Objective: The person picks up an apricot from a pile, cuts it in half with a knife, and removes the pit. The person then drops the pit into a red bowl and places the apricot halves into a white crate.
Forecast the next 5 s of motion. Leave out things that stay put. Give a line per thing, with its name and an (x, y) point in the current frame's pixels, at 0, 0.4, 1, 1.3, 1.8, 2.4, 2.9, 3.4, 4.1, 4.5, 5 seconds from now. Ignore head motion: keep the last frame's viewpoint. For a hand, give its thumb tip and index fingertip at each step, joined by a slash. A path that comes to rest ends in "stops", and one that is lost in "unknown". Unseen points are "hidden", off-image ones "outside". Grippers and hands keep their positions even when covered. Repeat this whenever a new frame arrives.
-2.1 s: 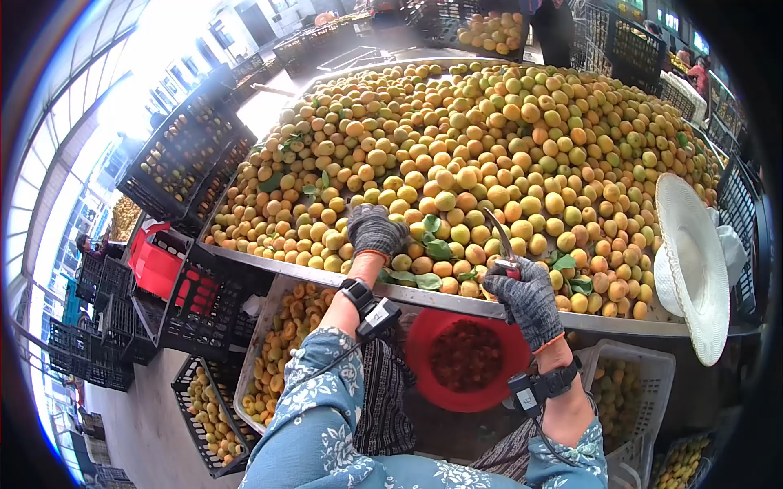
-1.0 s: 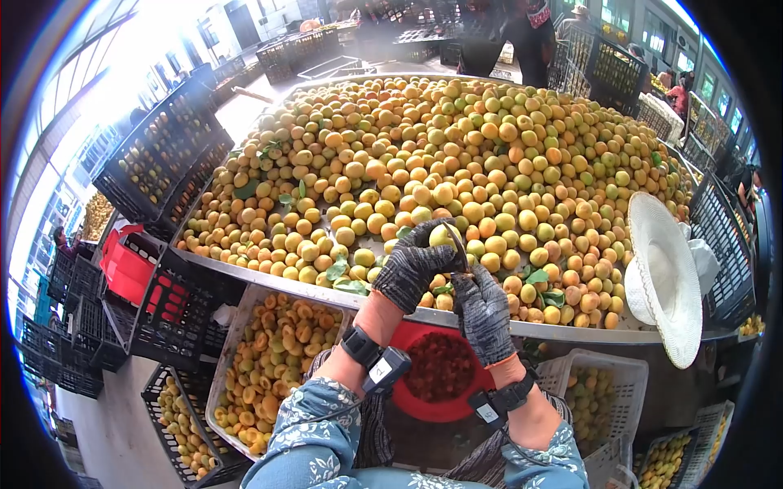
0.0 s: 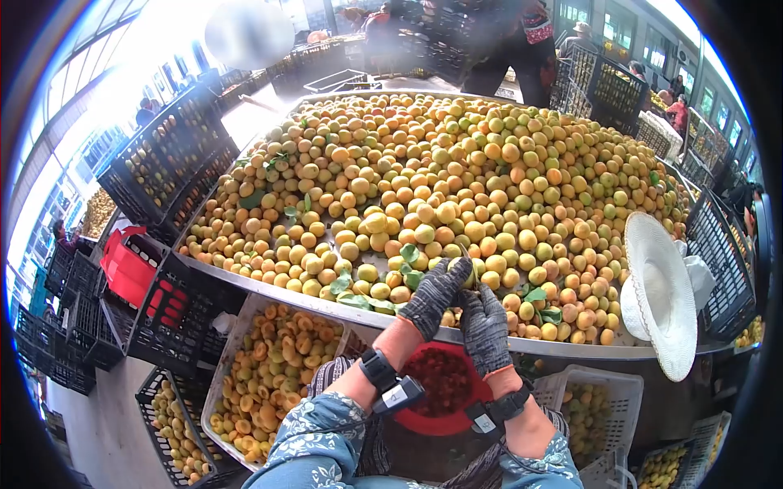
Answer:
curved knife with red handle: (473, 276) (476, 277) (467, 276) (479, 288) (476, 285) (475, 286) (482, 289) (475, 285) (469, 283) (467, 286) (521, 271)
left hand: (462, 260)/(471, 264) (457, 259)/(469, 260) (442, 254)/(452, 248) (462, 256)/(477, 260) (466, 256)/(468, 256) (459, 251)/(468, 253) (480, 270)/(475, 262) (472, 272)/(463, 270) (460, 280)/(468, 264) (464, 266)/(472, 273) (460, 256)/(469, 265)
right hand: (465, 298)/(463, 293) (470, 299)/(472, 293) (465, 304)/(469, 289) (473, 295)/(474, 287) (462, 306)/(461, 288) (474, 298)/(470, 294) (473, 298)/(472, 289) (464, 303)/(461, 293) (467, 305)/(474, 294) (456, 311)/(449, 306) (494, 293)/(505, 281)

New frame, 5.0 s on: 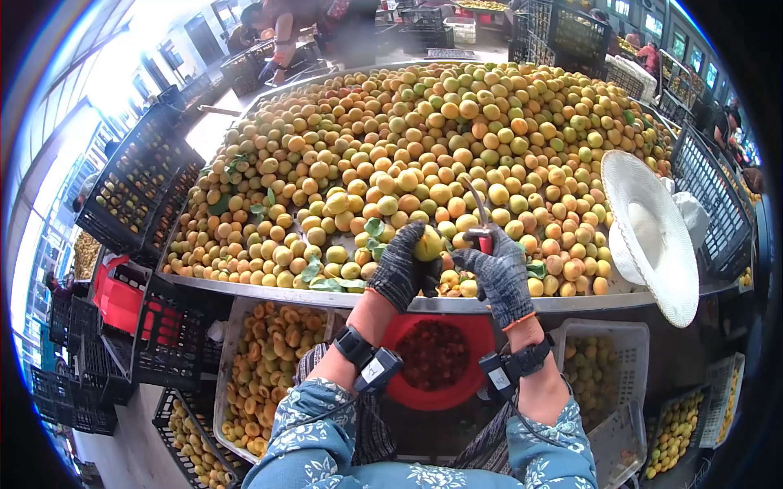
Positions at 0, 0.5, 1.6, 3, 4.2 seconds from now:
curved knife with red handle: (483, 226) (483, 228) (519, 218) (552, 224) (550, 229)
yellow-green apricot: (427, 243) (450, 250) (436, 242) (473, 293) (468, 291)
left hand: (417, 221)/(430, 229) (442, 228)/(465, 234) (417, 216)/(444, 233) (467, 252)/(485, 266) (464, 261)/(473, 261)
right hand: (456, 254)/(468, 239) (444, 264)/(453, 233) (493, 248)/(489, 229) (507, 221)/(512, 216) (529, 215)/(525, 234)

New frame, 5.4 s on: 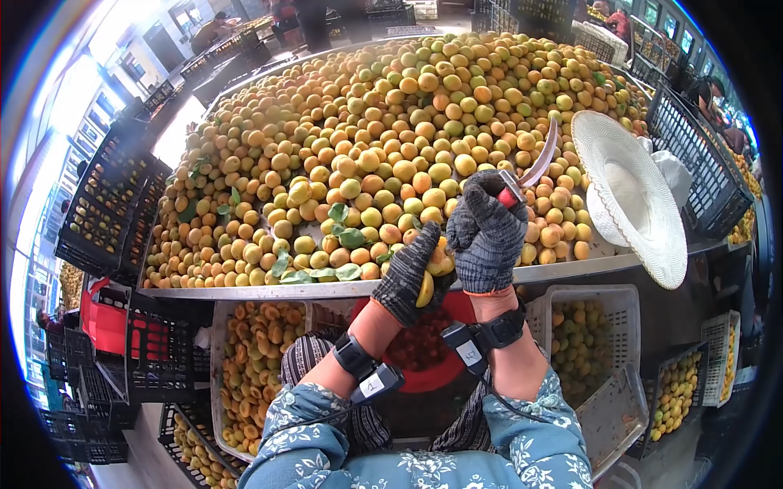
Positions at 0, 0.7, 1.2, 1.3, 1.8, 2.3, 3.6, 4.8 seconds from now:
curved knife with red handle: (517, 187) (457, 207) (511, 193) (513, 194) (510, 184) (519, 189) (242, 351) (231, 437)
yellow-green apricot: (434, 269) (414, 281) (430, 267) (432, 268) (432, 267) (429, 261) (210, 405) (211, 448)
left hand: (432, 227)/(443, 234) (429, 260)/(436, 256) (426, 249)/(429, 231) (432, 245)/(432, 232) (430, 236)/(439, 238) (418, 229)/(428, 238) (204, 397)/(212, 392) (221, 458)/(216, 446)
right hand: (469, 188)/(474, 186) (409, 229)/(419, 217) (469, 185)/(466, 185) (474, 182)/(474, 190) (465, 181)/(467, 186) (474, 182)/(474, 186) (248, 367)/(238, 349) (237, 434)/(231, 433)

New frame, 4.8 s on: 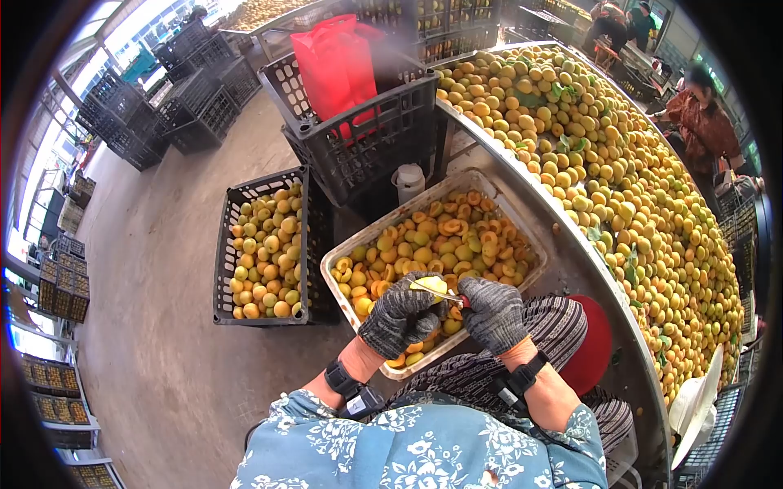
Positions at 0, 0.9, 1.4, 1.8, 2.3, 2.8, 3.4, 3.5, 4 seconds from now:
curved knife with red handle: (455, 298) (455, 297) (466, 291) (480, 278) (544, 274) (551, 300) (566, 292) (568, 289) (557, 281)
yellow-green apricot: (429, 289) (421, 299) (419, 304) (424, 304) (465, 320) (482, 325) (493, 327) (493, 328) (495, 320)
left hand: (436, 313)/(439, 293) (419, 300)/(428, 296) (419, 307)/(425, 297) (427, 323)/(432, 299) (475, 338)/(476, 308) (497, 345)/(497, 316) (504, 347)/(505, 321) (504, 347)/(505, 320) (513, 331)/(514, 309)
right hand: (468, 302)/(468, 297) (464, 299)/(466, 293) (475, 294)/(475, 290) (464, 293)/(467, 291) (503, 281)/(505, 271) (493, 299)/(500, 291) (531, 290)/(530, 289) (537, 287)/(534, 283) (522, 279)/(522, 278)

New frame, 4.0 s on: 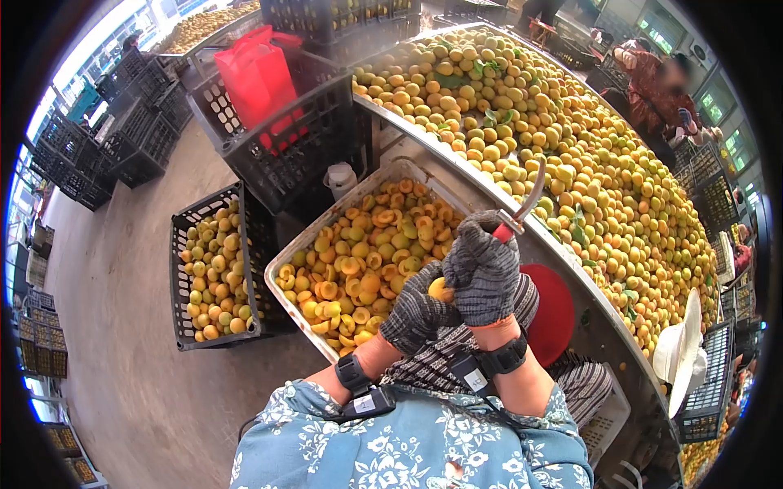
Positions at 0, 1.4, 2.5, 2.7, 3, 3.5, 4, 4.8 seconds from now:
curved knife with red handle: (513, 224) (686, 299) (685, 318) (685, 311) (659, 295) (626, 291) (615, 286) (633, 306)
yellow-green apricot: (440, 290) (616, 313) (604, 340) (601, 342) (588, 352) hidden hidden (579, 320)
left hand: (468, 299)/(463, 273) (620, 327)/(623, 308) (602, 367)/(613, 340) (596, 368)/(607, 344) (577, 374)/(594, 356) (574, 356)/(577, 345) (583, 340)/(588, 321) (581, 327)/(585, 311)
right hand: (468, 228)/(467, 228) (672, 290)/(669, 285) (674, 310)/(664, 306) (674, 305)/(662, 304) (644, 294)/(636, 302) (610, 283)/(609, 291) (599, 278)/(595, 284) (625, 288)/(620, 297)

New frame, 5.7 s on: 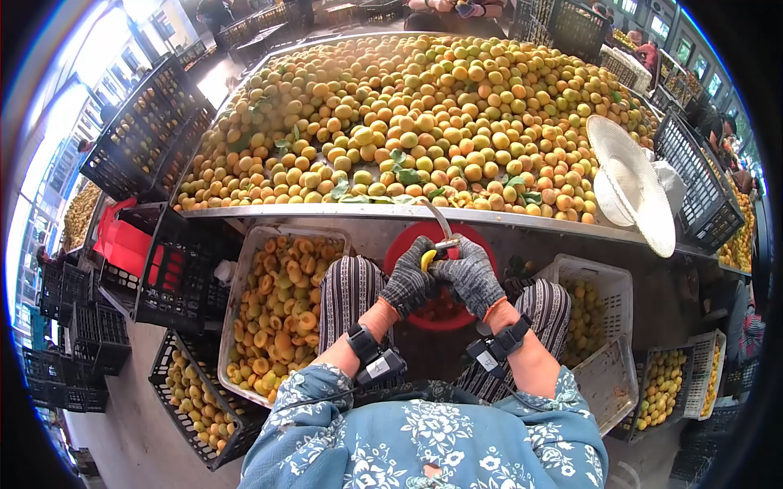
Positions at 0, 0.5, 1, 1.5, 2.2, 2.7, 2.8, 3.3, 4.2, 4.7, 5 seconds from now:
curved knife with red handle: (449, 240) (481, 229) (484, 227) (459, 238) (484, 261) (489, 222) (484, 199) (451, 154) (441, 152) (444, 154) (445, 161)
yellow-green apricot: (429, 259) (422, 258) (309, 246) hidden hidden hidden hidden hidden hidden hidden hidden
yellow-orange apricot: hidden hidden hidden hidden hidden (400, 125) (407, 124) (423, 144) (425, 150) stops
left hand: (444, 274)/(437, 252) (438, 280)/(436, 253) (305, 235)/(315, 231) (310, 201)/(310, 198) (369, 140)/(367, 120) (412, 128)/(403, 116) (412, 125)/(409, 114) (444, 163)/(428, 128) (443, 156)/(429, 140) (440, 147)/(435, 148) (436, 145)/(432, 149)
right hand: (432, 266)/(435, 253) (461, 253)/(458, 245) (467, 245)/(467, 245) (452, 258)/(452, 246) (472, 278)/(475, 269) (476, 238)/(480, 231) (477, 216)/(484, 212) (454, 162)/(450, 170) (438, 165)/(436, 161) (444, 172)/(439, 174) (447, 174)/(442, 176)

